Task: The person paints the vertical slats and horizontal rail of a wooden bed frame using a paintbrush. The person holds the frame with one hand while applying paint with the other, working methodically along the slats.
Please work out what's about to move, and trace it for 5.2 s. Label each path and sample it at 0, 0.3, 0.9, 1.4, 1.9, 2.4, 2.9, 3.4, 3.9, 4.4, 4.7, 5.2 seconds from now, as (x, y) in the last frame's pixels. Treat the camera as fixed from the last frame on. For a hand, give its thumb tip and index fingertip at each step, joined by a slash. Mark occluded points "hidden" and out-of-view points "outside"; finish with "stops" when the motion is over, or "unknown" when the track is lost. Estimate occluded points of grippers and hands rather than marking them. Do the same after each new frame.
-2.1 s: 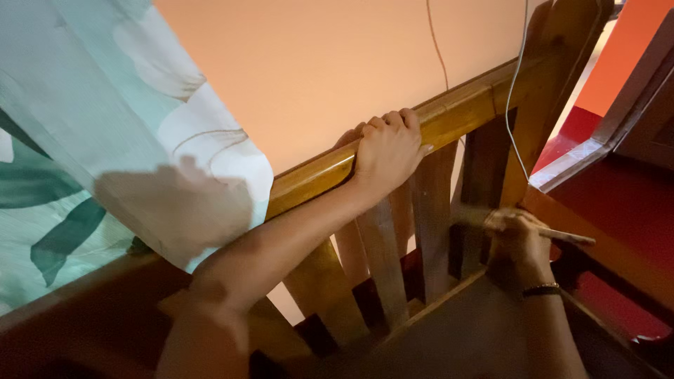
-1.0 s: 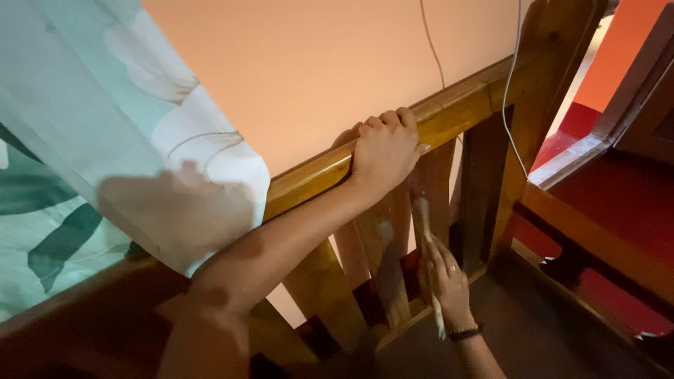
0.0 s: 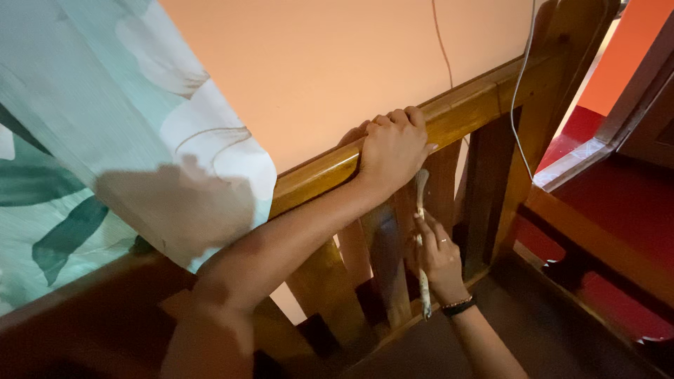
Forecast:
wooden-handled paintbrush: (422, 240) (429, 240) (435, 274) (419, 285) (416, 294) (424, 302) (421, 295) (445, 302) (463, 303) (486, 266) (487, 270) (493, 273)
right hand: (414, 233)/(418, 210) (418, 239)/(428, 218) (427, 277)/(437, 262) (415, 288)/(417, 267) (425, 300)/(413, 275) (437, 310)/(420, 279) (430, 300)/(419, 273) (449, 302)/(460, 280) (464, 295)/(465, 283) (485, 255)/(482, 240) (485, 260)/(484, 251) (493, 264)/(489, 253)

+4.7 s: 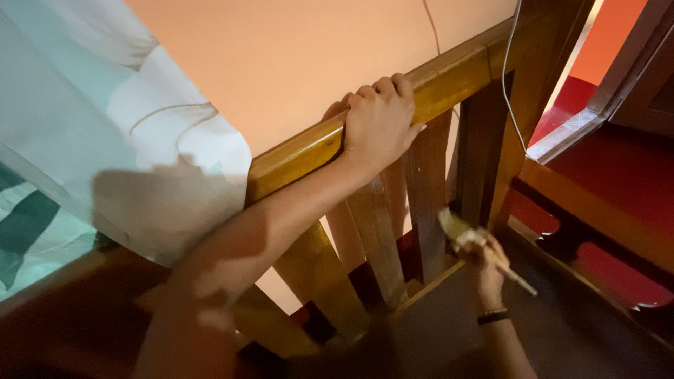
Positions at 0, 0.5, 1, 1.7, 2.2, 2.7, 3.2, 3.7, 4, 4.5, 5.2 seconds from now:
wooden-handled paintbrush: (482, 251) (489, 254) (481, 279) (483, 282) (483, 285) (483, 285) (475, 299) (474, 291) (474, 290) (473, 292) (423, 271)
left hand: (420, 129)/(389, 83) (420, 129)/(390, 86) (419, 126)/(389, 84) (419, 132)/(386, 88) (418, 135)/(381, 89) (419, 136)/(384, 90) (419, 126)/(389, 79) (412, 119)/(400, 104) (405, 120)/(395, 86) (351, 186)/(373, 123) (344, 162)/(390, 123)
right hand: (480, 241)/(479, 232) (488, 245)/(484, 233) (478, 270)/(476, 264) (483, 273)/(479, 264) (481, 271)/(479, 266) (479, 276)/(479, 266) (471, 292)/(472, 281) (472, 279)/(479, 275) (475, 283)/(478, 275) (470, 276)/(475, 264) (419, 257)/(421, 240)

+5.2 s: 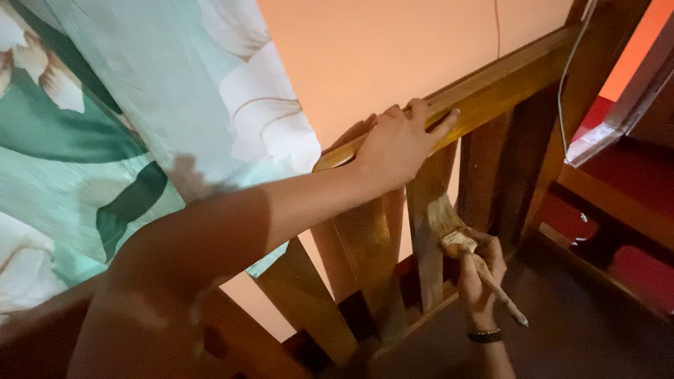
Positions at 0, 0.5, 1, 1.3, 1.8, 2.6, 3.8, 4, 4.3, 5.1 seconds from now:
wooden-handled paintbrush: (472, 256) (426, 240) (411, 245) (420, 257) (436, 280) (422, 303) (444, 311) (474, 274) (478, 219) (496, 218)
left hand: (404, 149)/(453, 112) (406, 142)/(448, 109) (407, 147)/(448, 110) (403, 154)/(446, 111) (399, 153)/(447, 110) (401, 148)/(447, 109) (405, 148)/(448, 109) (402, 149)/(447, 110) (406, 147)/(447, 110) (420, 165)/(447, 112)
right hand: (468, 242)/(469, 227) (414, 232)/(423, 211) (409, 238)/(411, 213) (423, 255)/(418, 229) (426, 279)/(437, 254) (419, 303)/(421, 277) (436, 301)/(442, 284) (470, 265)/(477, 249) (472, 211)/(469, 188) (493, 205)/(485, 190)

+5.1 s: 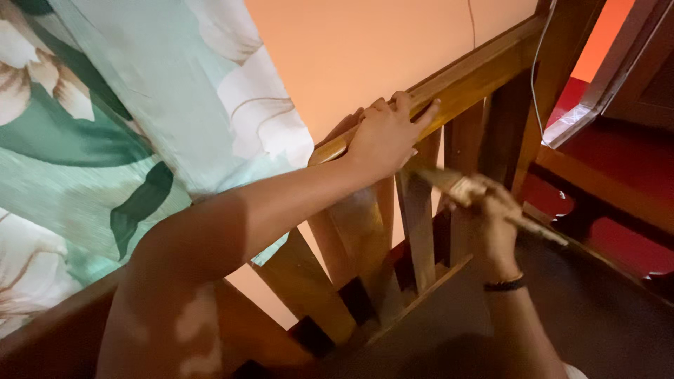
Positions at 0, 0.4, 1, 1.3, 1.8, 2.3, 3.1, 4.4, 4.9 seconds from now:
wooden-handled paintbrush: (484, 200) (486, 190) (494, 164) (505, 159) (507, 162) (504, 180) (499, 199) (485, 245) (479, 256)
left hand: (411, 153)/(434, 101) (405, 147)/(436, 100) (409, 151)/(436, 102) (408, 151)/(437, 102) (409, 152)/(436, 103) (406, 153)/(433, 104) (408, 149)/(436, 100) (399, 173)/(431, 132) (395, 160)/(433, 129)
right hand: (481, 188)/(474, 175) (488, 177)/(472, 169) (486, 155)/(472, 152) (499, 157)/(482, 152) (489, 170)/(480, 160) (490, 183)/(479, 175) (486, 199)/(479, 204) (474, 242)/(467, 240) (472, 258)/(459, 254)

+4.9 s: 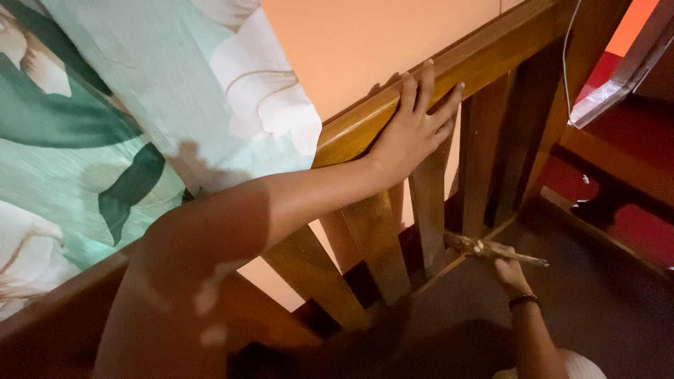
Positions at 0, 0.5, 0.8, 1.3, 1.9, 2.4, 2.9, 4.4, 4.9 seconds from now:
wooden-handled paintbrush: (493, 251) (490, 262) (486, 261) (486, 282) (434, 297) (432, 294) (433, 290) (455, 280) (471, 268)
left hand: (407, 148)/(451, 114) (414, 143)/(451, 111) (417, 138)/(448, 106) (413, 143)/(449, 106) (407, 143)/(452, 108) (410, 141)/(446, 107) (409, 140)/(449, 102) (413, 144)/(448, 108) (417, 136)/(446, 104)
right hand: (485, 253)/(471, 248) (483, 265)/(472, 261) (475, 257)/(470, 254) (473, 271)/(473, 268) (437, 298)/(432, 278) (433, 300)/(428, 275) (427, 286)/(426, 286) (450, 280)/(452, 272) (463, 265)/(466, 258)

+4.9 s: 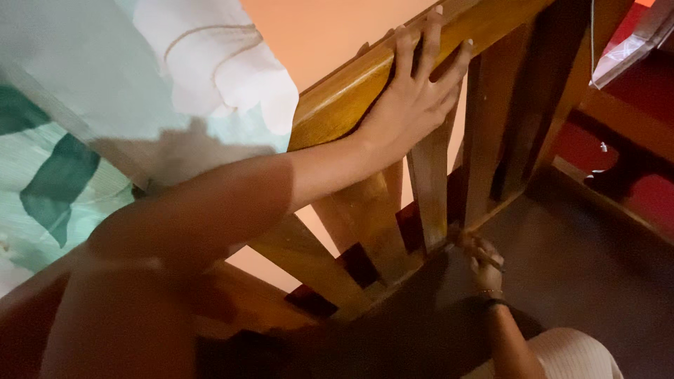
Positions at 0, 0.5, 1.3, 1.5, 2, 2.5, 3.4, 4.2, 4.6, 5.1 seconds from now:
wooden-handled paintbrush: (476, 249) (484, 250) (508, 268) (503, 267) (514, 266) (509, 259) (478, 246) (470, 235) stops
left hand: (416, 108)/(451, 67) (404, 131)/(443, 75) (480, 137)/(497, 111) (467, 179)/(479, 152) (441, 196)/(436, 187) (441, 200)/(431, 203) (518, 128)/(505, 99) (516, 134)/(504, 105) stops
right hand: (467, 246)/(471, 239) (478, 244)/(481, 235) (508, 260)/(501, 248) (508, 258)/(502, 247) (514, 255)/(501, 249) (510, 252)/(508, 242) (476, 244)/(474, 233) (465, 237)/(461, 230) stops

